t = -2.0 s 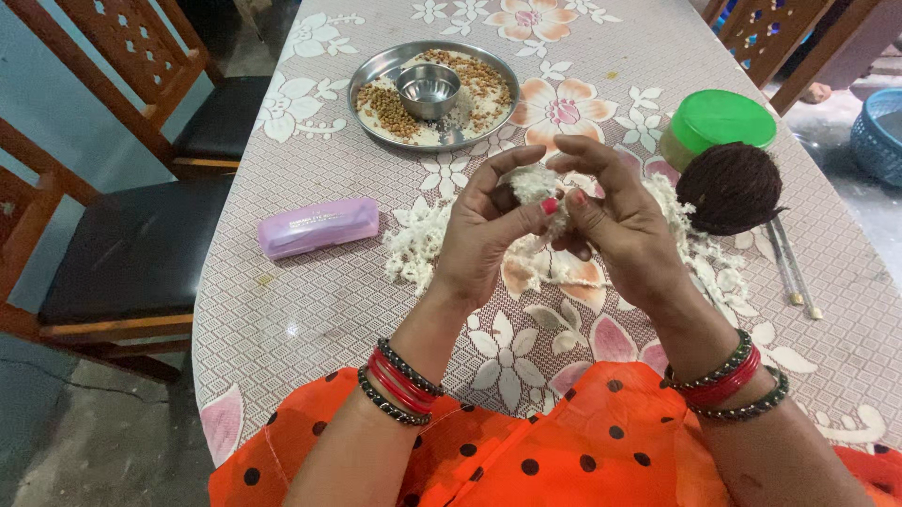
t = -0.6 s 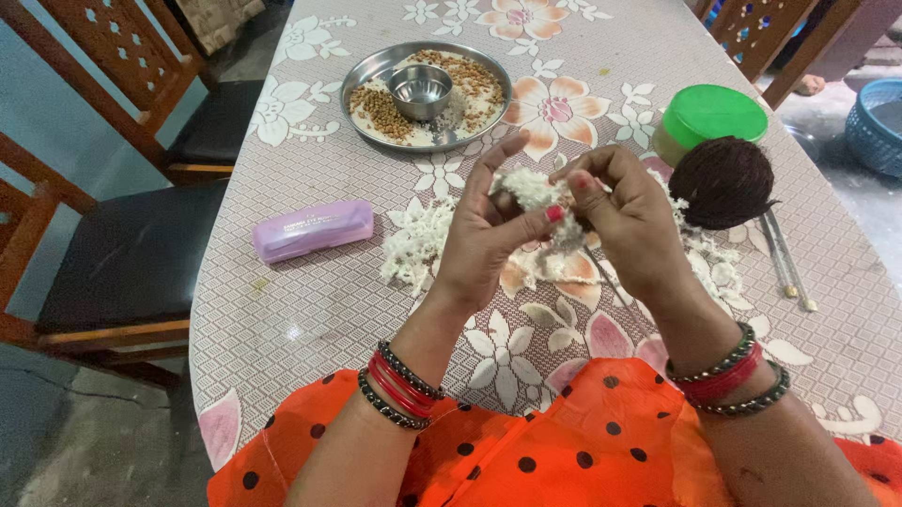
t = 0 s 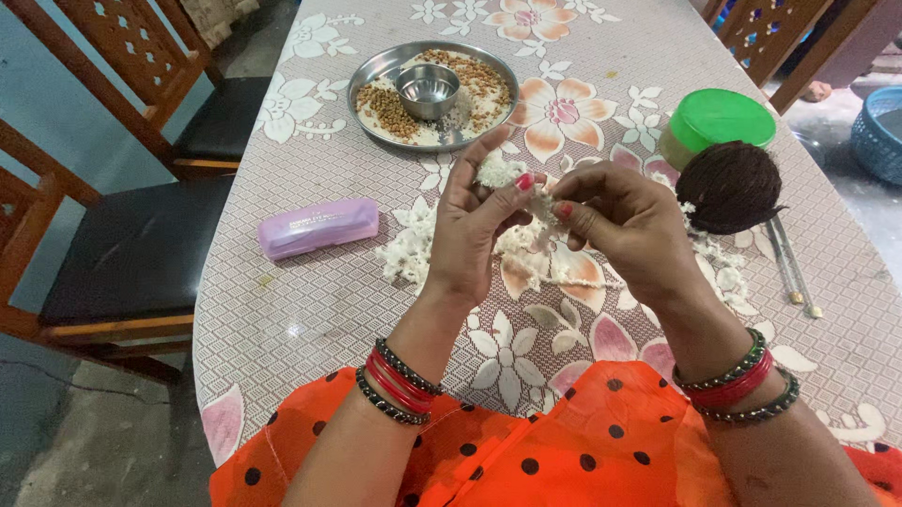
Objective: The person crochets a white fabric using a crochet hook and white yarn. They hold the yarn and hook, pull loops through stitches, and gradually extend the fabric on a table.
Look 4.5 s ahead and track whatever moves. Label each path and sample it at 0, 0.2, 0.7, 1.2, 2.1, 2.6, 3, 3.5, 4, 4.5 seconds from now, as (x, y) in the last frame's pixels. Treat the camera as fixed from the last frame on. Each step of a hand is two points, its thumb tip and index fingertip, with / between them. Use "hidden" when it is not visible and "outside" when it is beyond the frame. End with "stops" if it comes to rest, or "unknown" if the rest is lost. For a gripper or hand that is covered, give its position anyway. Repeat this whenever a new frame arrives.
white fluffy yarn crochet piece: (507, 176) (502, 176) (493, 178) (487, 179) (499, 182) (502, 181) (497, 180) (504, 181) (504, 181) (523, 190)
left hand: (520, 186)/(503, 134) (517, 183)/(498, 133) (508, 183)/(478, 128) (506, 179)/(459, 107) (517, 194)/(468, 125) (518, 193)/(470, 127) (515, 197)/(466, 126) (522, 196)/(481, 128) (519, 191)/(484, 127) (516, 181)/(496, 136)

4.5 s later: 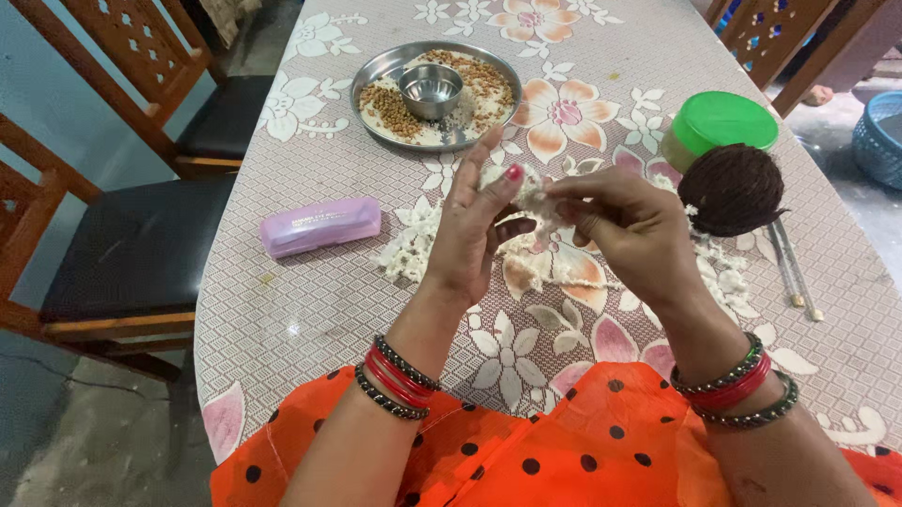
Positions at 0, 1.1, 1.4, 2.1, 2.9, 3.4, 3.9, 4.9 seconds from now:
white fluffy yarn crochet piece: (524, 189) (513, 183) (502, 178) (507, 181) (497, 184) (507, 189) (501, 178) (547, 201)
left hand: (517, 180)/(497, 135) (492, 168)/(444, 104) (519, 191)/(472, 124) (521, 193)/(486, 129) (523, 196)/(498, 127) (488, 173)/(451, 112) (517, 192)/(485, 129) (527, 196)/(539, 181)
right hand: (578, 214)/(556, 193) (573, 217)/(559, 200) (573, 209)/(559, 192) (570, 212)/(558, 196) (564, 231)/(547, 216) (562, 233)/(546, 216) (580, 215)/(558, 197) (565, 208)/(563, 190)

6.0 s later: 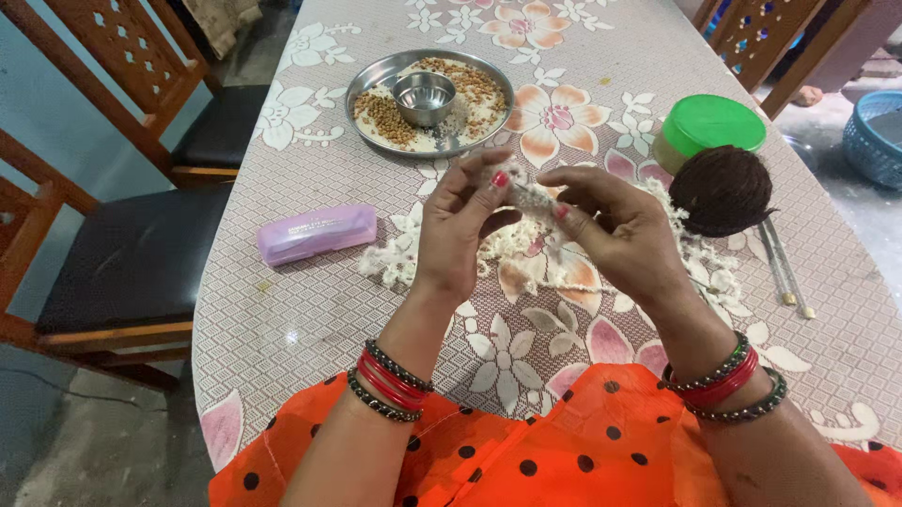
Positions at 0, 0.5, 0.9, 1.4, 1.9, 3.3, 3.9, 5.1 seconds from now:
white fluffy yarn crochet piece: (527, 194) (495, 180) (476, 179) (472, 182) (469, 180) (467, 177) (479, 180) (480, 185)
left hand: (502, 182)/(504, 152) (510, 189)/(500, 144) (498, 179)/(480, 126) (493, 182)/(458, 118) (494, 178)/(454, 113) (490, 177)/(444, 111) (505, 189)/(455, 115) (507, 188)/(457, 122)
right hand: (558, 216)/(547, 183) (558, 225)/(539, 204) (558, 229)/(539, 211) (552, 231)/(535, 210) (556, 229)/(536, 205) (556, 231)/(541, 209) (562, 219)/(549, 202) (555, 226)/(540, 209)

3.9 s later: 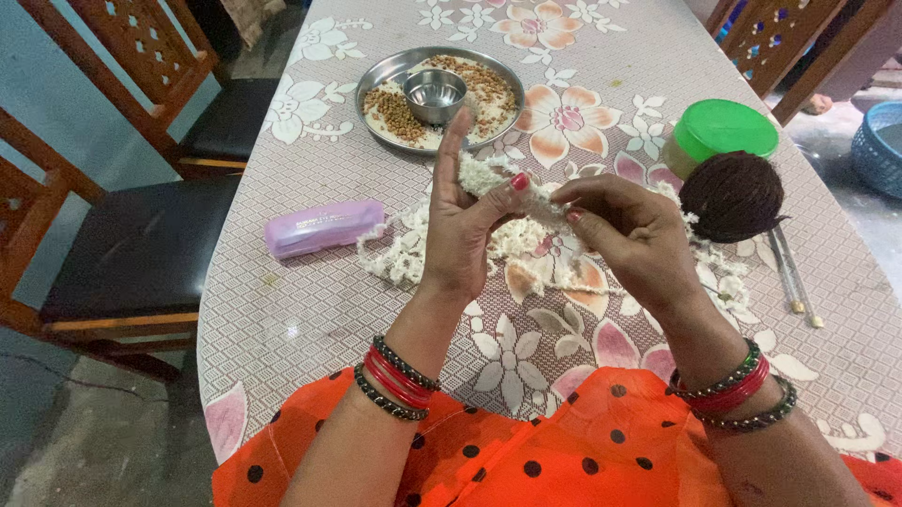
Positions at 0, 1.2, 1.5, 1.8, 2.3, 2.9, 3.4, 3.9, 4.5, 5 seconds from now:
left hand: (516, 188)/(468, 113) (518, 187)/(469, 120) (517, 187)/(465, 120) (514, 185)/(456, 118) (505, 181)/(435, 115) (508, 176)/(429, 115) (506, 173)/(462, 110) (513, 184)/(467, 113) stops

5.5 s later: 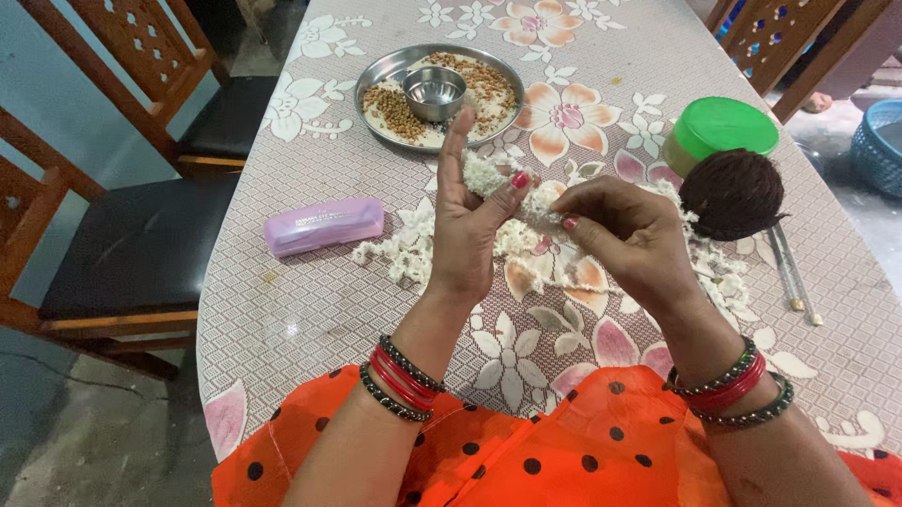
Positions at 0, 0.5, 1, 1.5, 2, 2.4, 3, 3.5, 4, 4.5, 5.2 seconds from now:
white fluffy yarn crochet piece: (492, 179) (503, 183) (474, 169) (490, 174) (494, 174) (497, 175) (510, 181) (488, 176) (503, 178) (498, 173) (505, 176)
left hand: (520, 186)/(471, 109) (526, 189)/(479, 123) (498, 169)/(442, 106) (507, 188)/(444, 110) (515, 189)/(449, 113) (515, 188)/(451, 114) (537, 191)/(501, 118) (516, 180)/(471, 112) (519, 191)/(473, 121) (516, 186)/(474, 121) (522, 185)/(484, 127)
right hand: (570, 225)/(560, 212) (570, 231)/(554, 197) (576, 229)/(551, 200) (581, 216)/(559, 187) (579, 221)/(559, 195) (577, 222)/(561, 198) (571, 227)/(556, 202) (568, 233)/(551, 215) (581, 218)/(569, 196) stops

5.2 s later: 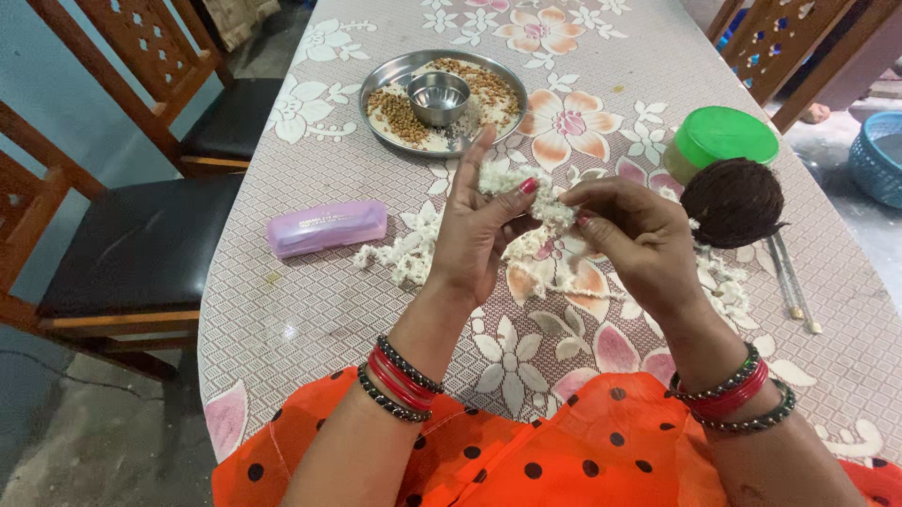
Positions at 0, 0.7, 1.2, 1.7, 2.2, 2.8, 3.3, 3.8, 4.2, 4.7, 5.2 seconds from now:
left hand: (526, 190)/(490, 131) (537, 192)/(520, 129) (535, 194)/(501, 120) (518, 181)/(487, 128) (525, 191)/(490, 132) (521, 189)/(492, 136) (521, 188)/(491, 136) (521, 187)/(492, 137) (524, 192)/(494, 140) (532, 198)/(527, 144) (535, 193)/(506, 125)
right hand: (583, 224)/(571, 201) (564, 235)/(567, 210) (558, 243)/(560, 224) (570, 228)/(570, 215) (578, 217)/(566, 190) (571, 223)/(562, 199) (570, 223)/(560, 199) (568, 224)/(558, 203) (569, 227)/(560, 205) (565, 234)/(559, 218) (561, 241)/(555, 221)

